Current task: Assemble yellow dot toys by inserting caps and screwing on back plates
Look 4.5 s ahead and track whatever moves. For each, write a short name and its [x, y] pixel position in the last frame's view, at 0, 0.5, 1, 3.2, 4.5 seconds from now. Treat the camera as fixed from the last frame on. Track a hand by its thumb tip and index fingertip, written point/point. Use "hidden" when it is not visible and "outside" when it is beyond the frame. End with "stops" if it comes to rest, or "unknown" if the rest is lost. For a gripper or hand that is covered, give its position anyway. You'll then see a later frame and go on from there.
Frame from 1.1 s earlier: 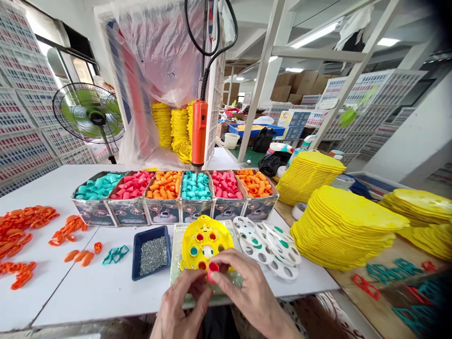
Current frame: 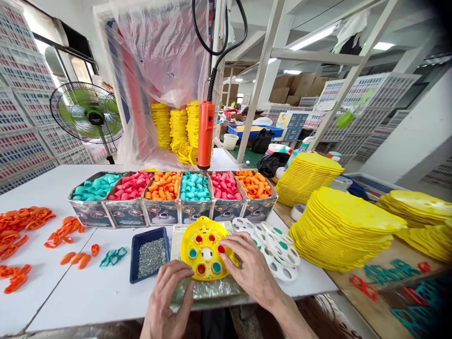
red plastic lever frame: [364, 288] [364, 288] [364, 288] [360, 273] [205, 271]
teal plastic lever frame: [118, 254] [118, 254] [118, 254] [124, 253] [185, 279]
teal plastic lever frame: [108, 259] [108, 259] [108, 259] [104, 255] [166, 275]
left hand: [189, 284]/[196, 277] [186, 283]/[188, 266] [184, 286]/[183, 260] [124, 250]/[122, 252] [181, 275]/[175, 274]
right hand: [225, 253]/[218, 244] [231, 247]/[224, 240] [232, 256]/[229, 240] [358, 279]/[353, 270] [210, 267]/[201, 264]

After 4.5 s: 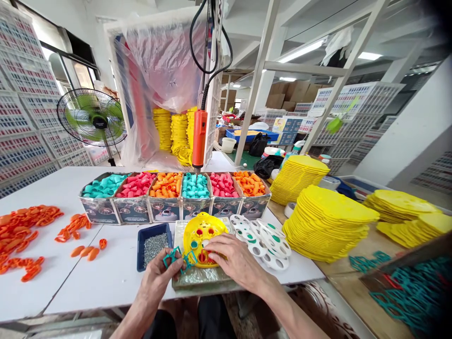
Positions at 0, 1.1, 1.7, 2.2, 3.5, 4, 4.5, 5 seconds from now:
teal plastic lever frame: [189, 260] [202, 285] [217, 234] stops
teal plastic lever frame: [172, 257] [178, 270] stops
left hand: [185, 257]/[180, 259] [192, 269]/[185, 277] [188, 269]/[182, 279] [188, 270]/[183, 278] stops
right hand: [210, 254]/[202, 251] [201, 294]/[197, 277] [216, 238]/[217, 234] [216, 238]/[216, 233] [215, 239]/[215, 231] [216, 239]/[215, 232] [220, 239]/[216, 233] [221, 241]/[216, 230]

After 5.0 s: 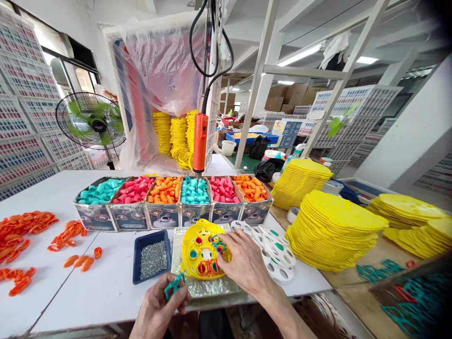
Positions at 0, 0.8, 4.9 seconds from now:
teal plastic lever frame: [174, 285] [173, 285] [196, 245]
right hand: [222, 250]/[217, 239] [218, 250]/[214, 239] [200, 242]/[192, 242]

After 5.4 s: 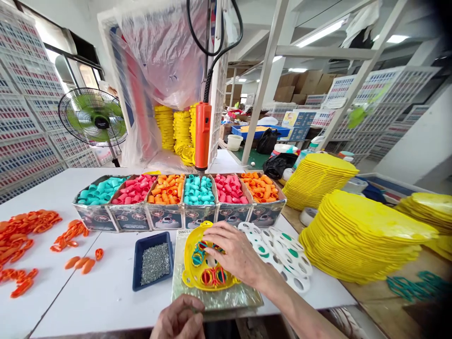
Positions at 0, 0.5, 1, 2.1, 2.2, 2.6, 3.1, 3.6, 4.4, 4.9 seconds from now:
yellow back plate: [379, 212] [379, 212] [379, 212] [379, 212] [379, 212] [367, 209] [364, 212] [365, 215] [431, 164] [260, 321]
right hand: [207, 246]/[202, 241] [246, 289]/[237, 287] [240, 290]/[235, 292] [411, 252]/[418, 234] [406, 233]/[420, 213] [369, 225]/[378, 219] [362, 225]/[365, 217] [356, 234]/[357, 220] outside [291, 247]/[300, 274]

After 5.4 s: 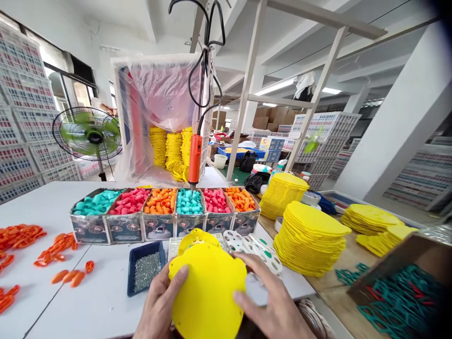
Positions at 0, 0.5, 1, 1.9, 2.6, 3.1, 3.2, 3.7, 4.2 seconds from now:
yellow back plate: [208, 292] [200, 300] [198, 284] [200, 255] [198, 258] [198, 258] stops
left hand: [190, 264]/[192, 256] [196, 280]/[198, 275] [187, 268]/[190, 260] [187, 281]/[182, 252] unknown
right hand: [233, 291]/[230, 260] [215, 315]/[194, 304] [209, 318]/[192, 285] [204, 282]/[197, 243] [203, 284]/[195, 245] [201, 284]/[195, 244] [200, 285]/[194, 243] [197, 294]/[194, 243] [194, 289]/[192, 242]

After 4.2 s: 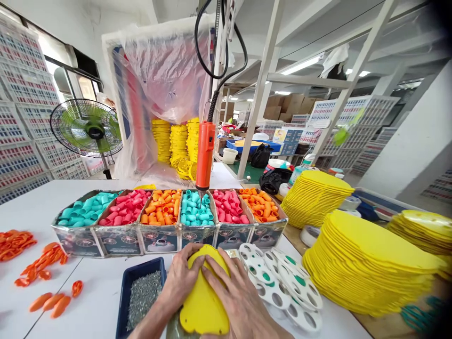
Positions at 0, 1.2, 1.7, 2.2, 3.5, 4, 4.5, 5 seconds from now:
yellow toy shell with holes: hidden [207, 295] [215, 299] [217, 296] hidden hidden hidden hidden
yellow back plate: [205, 293] [207, 286] [215, 291] [217, 290] [213, 291] stops
left hand: [201, 254]/[205, 248] outside/[211, 254] outside/[206, 253] [216, 338]/[204, 253] [210, 246]/[211, 252] [204, 242]/[206, 251] [204, 243]/[206, 253] [209, 241]/[206, 252]
right hand: outside/[200, 266] [209, 315]/[202, 264] [228, 311]/[228, 260] [226, 284]/[236, 280] [222, 261]/[233, 268] [223, 252]/[226, 262] [216, 247]/[222, 258] [217, 246]/[223, 257]

